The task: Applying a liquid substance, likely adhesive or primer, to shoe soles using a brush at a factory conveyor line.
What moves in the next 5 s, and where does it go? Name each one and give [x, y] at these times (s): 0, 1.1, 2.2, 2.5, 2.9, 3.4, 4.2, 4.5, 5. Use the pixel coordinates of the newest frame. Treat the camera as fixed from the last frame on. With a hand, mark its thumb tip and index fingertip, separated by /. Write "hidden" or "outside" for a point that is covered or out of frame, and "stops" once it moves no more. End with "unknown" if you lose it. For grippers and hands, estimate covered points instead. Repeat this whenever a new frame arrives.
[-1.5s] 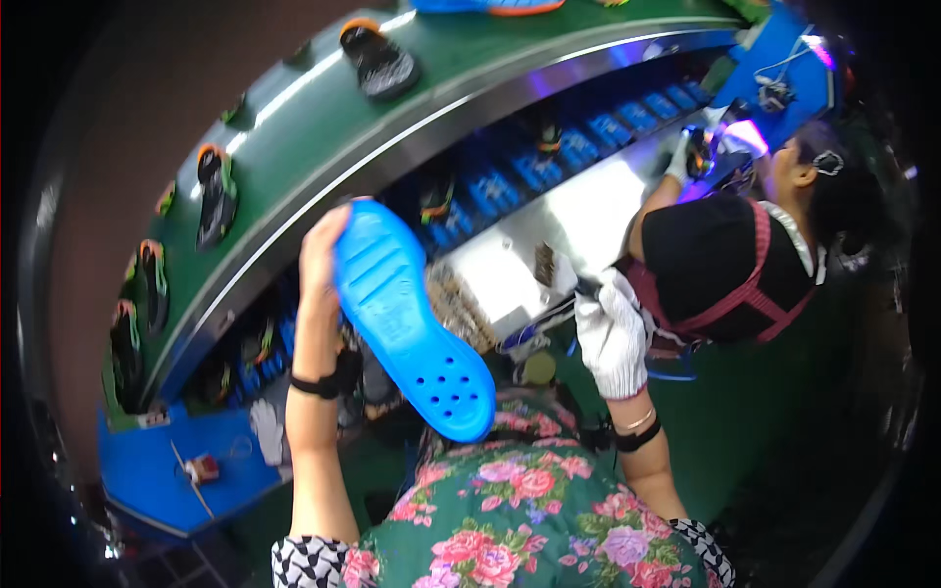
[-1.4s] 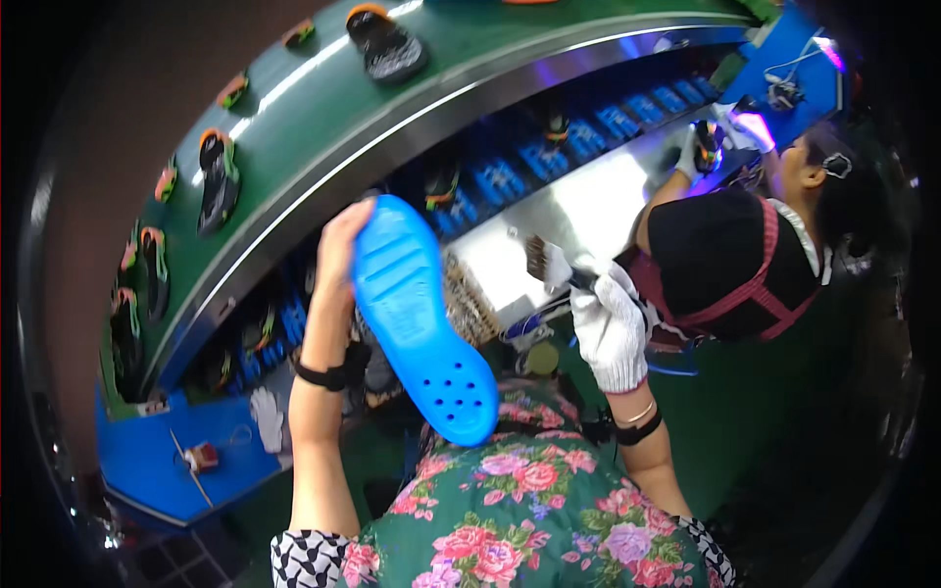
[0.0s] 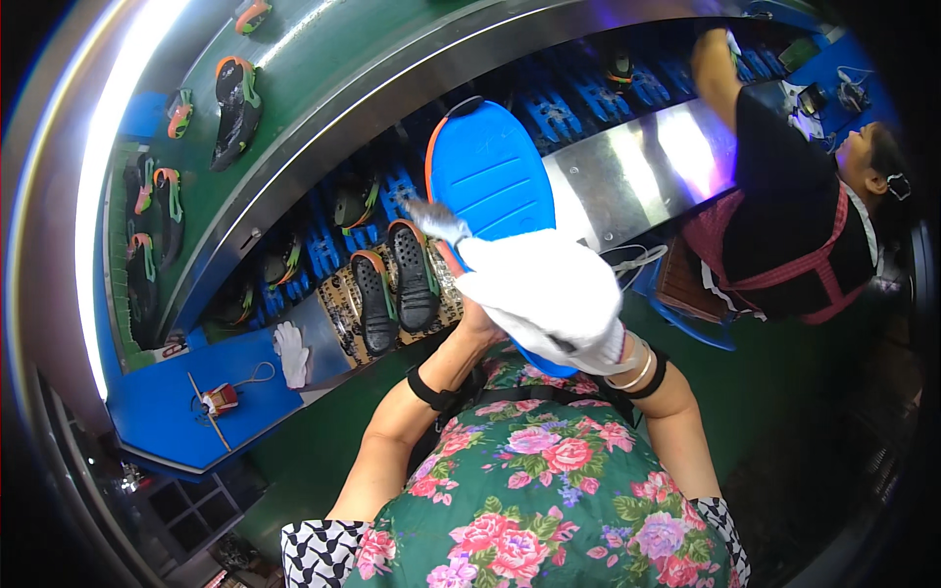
blue shoe sole with orange rim: [500, 213] [478, 226] [448, 193] [445, 187] [465, 176] [485, 188] [552, 216] [537, 202] [380, 45]
glue brush with feed tube: [459, 235] [495, 253] [511, 264] [521, 268] [527, 285] [513, 317] [522, 302] [530, 304] [592, 206]
left hand: [433, 252]/[502, 218] [422, 231]/[512, 213] [387, 213]/[512, 217] [385, 205]/[487, 203] [377, 195]/[501, 181] [386, 157]/[525, 154] [512, 143]/[545, 173] [495, 133]/[539, 162] [325, 79]/[377, 27]
right hand: [515, 266]/[494, 222] [536, 298]/[516, 278] [536, 328]/[522, 307] [543, 327]/[536, 308] [543, 332]/[535, 316] [550, 344]/[541, 328] [551, 347]/[532, 331] [566, 318]/[560, 307] [633, 221]/[636, 197]

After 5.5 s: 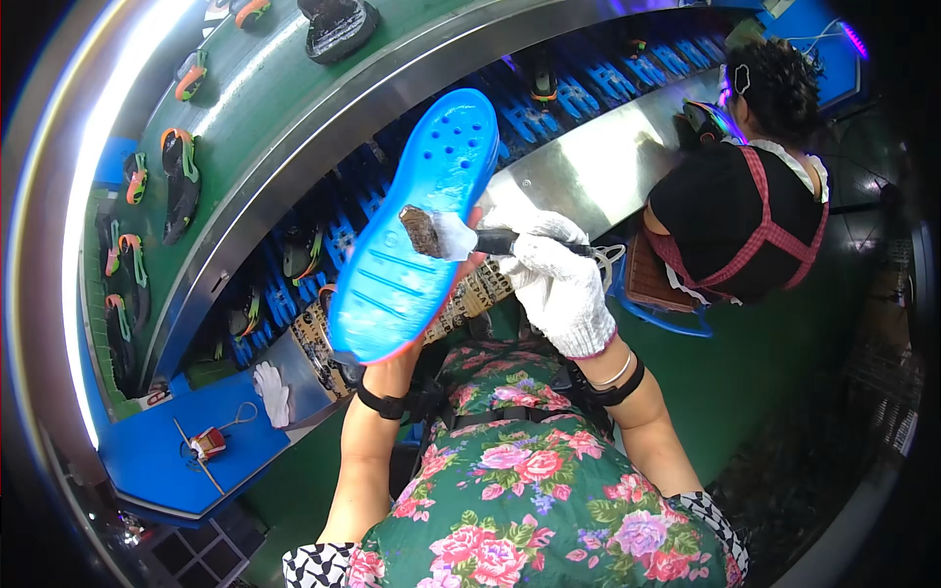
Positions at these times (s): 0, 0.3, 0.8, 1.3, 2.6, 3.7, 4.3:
blue shoe sole with orange rim: [416, 228] [467, 260] [485, 265] [482, 268] [438, 208] [452, 192] [459, 203]
glue brush with feed tube: [473, 240] [487, 245] [509, 190] [500, 209] [468, 294] [474, 324] [461, 339]
left hand: [345, 247]/[427, 207] [398, 261]/[486, 241] [426, 274]/[510, 257] [434, 278]/[489, 259] [385, 231]/[480, 175] [390, 186]/[483, 160] [386, 191]/[497, 174]
right hand: [526, 254]/[509, 236] [526, 269]/[523, 259] [534, 257]/[516, 236] [527, 281]/[504, 254] [503, 335]/[491, 317] [508, 359]/[499, 352] [504, 363]/[494, 354]

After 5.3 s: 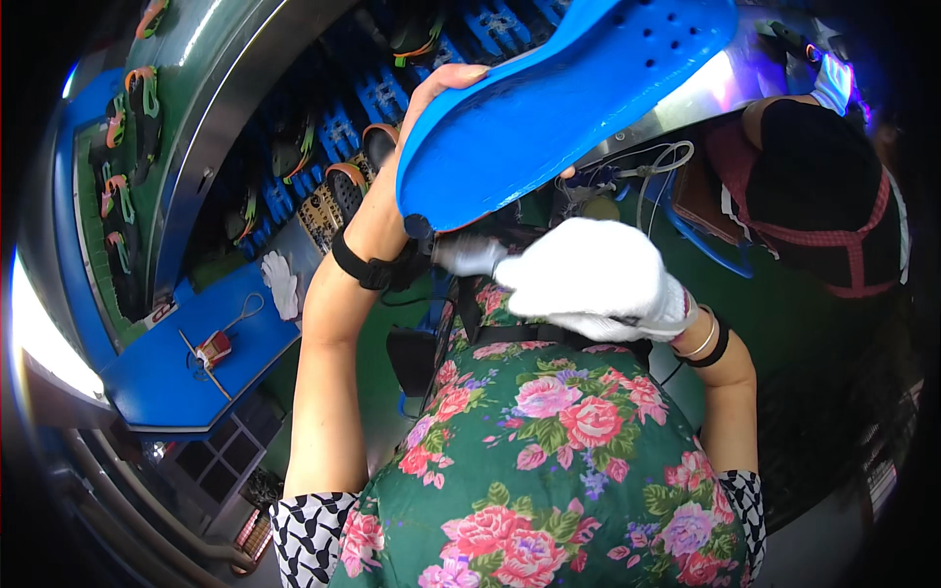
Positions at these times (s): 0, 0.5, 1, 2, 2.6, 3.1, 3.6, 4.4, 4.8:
blue shoe sole with orange rim: [559, 106] [525, 112] [506, 130] [300, 265] [293, 282] [298, 269] [301, 296] stops
glue brush with feed tube: [497, 260] [528, 196] [532, 171] [486, 181] [415, 204] [423, 192] [519, 157] [644, 156] [652, 142]
left hand: [446, 57]/[563, 85] [437, 104]/[531, 115] [434, 135]/[525, 145] [291, 297]/[310, 258] [295, 320]/[300, 284] [312, 337]/[320, 298] [299, 212]/[316, 201] unknown
right hand: [538, 308]/[522, 304] [566, 225]/[562, 210] [562, 212]/[547, 195] [515, 188]/[508, 165] [439, 202]/[428, 185] [447, 193]/[439, 176] [546, 164]/[542, 149] [659, 182]/[657, 169] [667, 168]/[668, 156]

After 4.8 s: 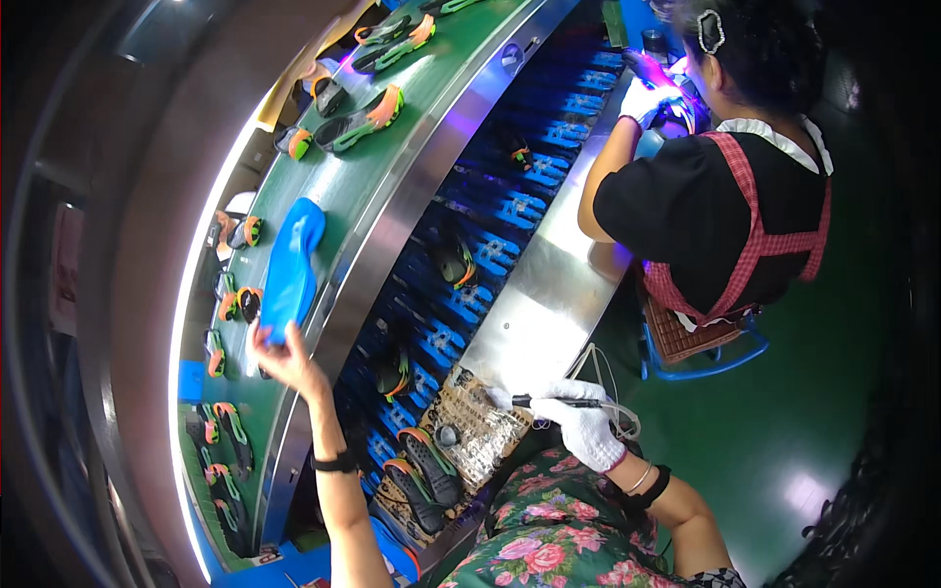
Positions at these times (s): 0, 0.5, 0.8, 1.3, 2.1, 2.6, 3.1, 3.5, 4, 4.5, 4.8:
blue shoe sole with orange rim: [291, 272] [393, 489] [451, 483] [431, 465] [433, 449] [425, 449] [425, 448] [396, 455] [374, 459] [380, 451] [389, 441]
glue brush with feed tube: [518, 400] [506, 410] [421, 468] [405, 451] [372, 449] [385, 493] [396, 480] [411, 494] [421, 493] [430, 518] [436, 513]
left hand: [284, 324]/[261, 322] [297, 450]/[313, 439] [383, 431]/[414, 415] [382, 457]/[434, 417] [411, 463]/[463, 422] [403, 468]/[458, 430] [400, 463]/[451, 428] [392, 457]/[440, 433] [363, 466]/[410, 439] [350, 459]/[407, 427] [349, 444]/[411, 420]
right hand: [540, 407]/[537, 399] [537, 416]/[532, 402] [453, 480]/[442, 464] [441, 470]/[424, 456] [412, 490]/[380, 479] [417, 509]/[394, 506] [433, 510]/[408, 505] [446, 520]/[424, 516] [456, 525]/[434, 521] [463, 535]/[439, 535] [467, 534]/[445, 533]

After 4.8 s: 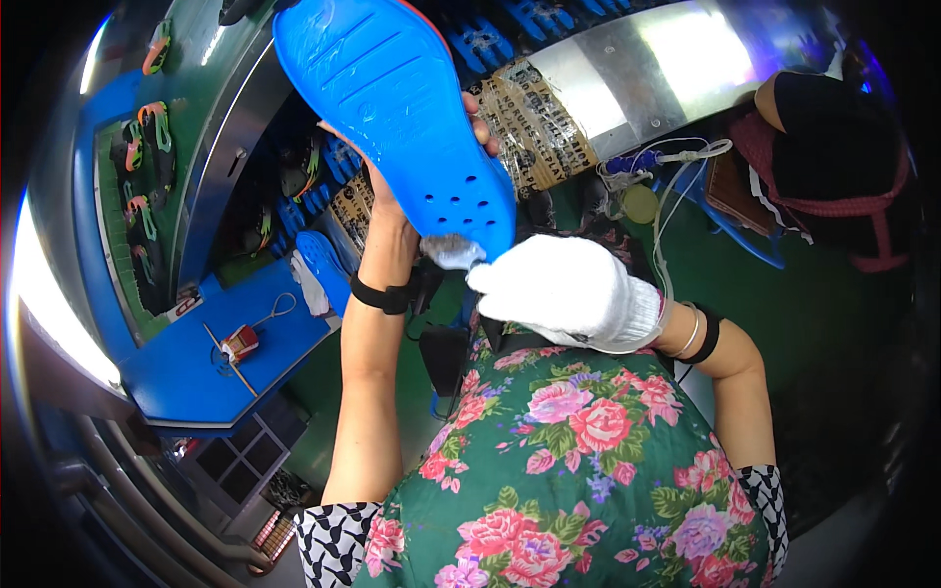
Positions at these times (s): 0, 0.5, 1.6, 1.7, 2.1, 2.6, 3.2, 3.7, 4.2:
blue shoe sole with orange rim: [409, 121] [448, 130] [513, 138] [504, 138] [497, 134] [520, 139] [528, 144] [491, 135] [526, 98]
glue brush with feed tube: [473, 259] [471, 290] [482, 263] [521, 229] [519, 150] [506, 197] [519, 269] [530, 117] [557, 125]
left hand: [332, 119]/[466, 94] [351, 91]/[488, 87] [484, 68]/[525, 95] [453, 66]/[525, 84] [439, 68]/[518, 74] [494, 63]/[555, 91] [497, 68]/[559, 97] [480, 120]/[528, 116] [426, 129]/[533, 94]
right hand: [514, 307]/[486, 300] [524, 321]/[500, 311] [535, 287]/[513, 284] [564, 246]/[560, 236] [565, 158]/[550, 133] [552, 226]/[537, 212] [563, 264]/[557, 255] [566, 141]/[555, 127] [591, 175]/[586, 152]

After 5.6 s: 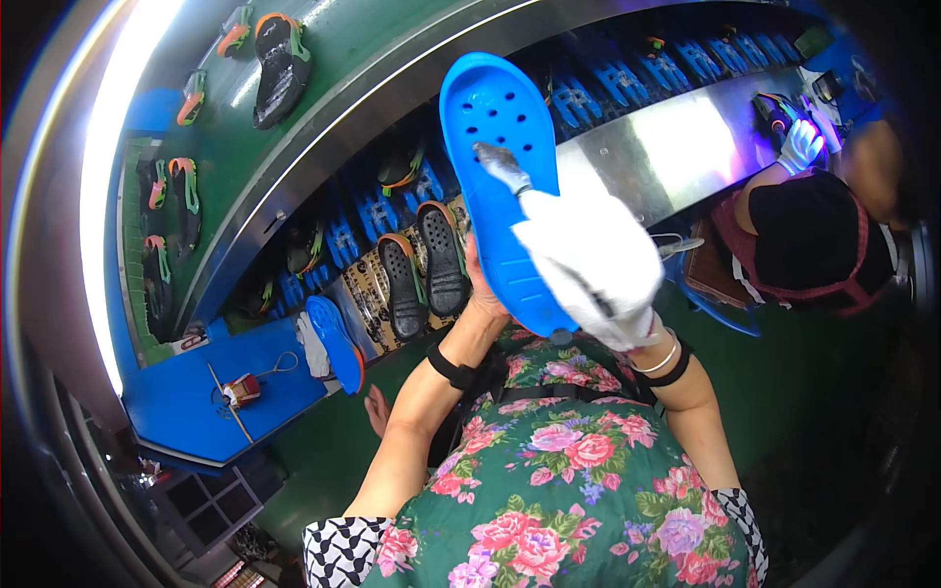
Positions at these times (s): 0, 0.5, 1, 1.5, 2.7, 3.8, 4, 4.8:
blue shoe sole with orange rim: [512, 198] [478, 172] [468, 162] [456, 159] [501, 161] [554, 206] [544, 181] [531, 195]
glue brush with feed tube: [522, 185] [493, 223] [485, 246] [505, 244] [503, 303] [501, 332] [495, 328] [543, 267]
left hand: [457, 234]/[523, 198] [415, 215]/[527, 157] [403, 207]/[518, 149] [391, 206]/[502, 136] [405, 151]/[534, 134] [486, 157]/[557, 182] [460, 146]/[546, 162] [460, 182]/[540, 186]
right hand: [549, 267]/[531, 234] [531, 273]/[521, 249] [522, 301]/[494, 279] [532, 305]/[520, 290] [536, 338]/[522, 330] [543, 351]/[524, 343] [533, 337]/[524, 327] [572, 277]/[563, 261]

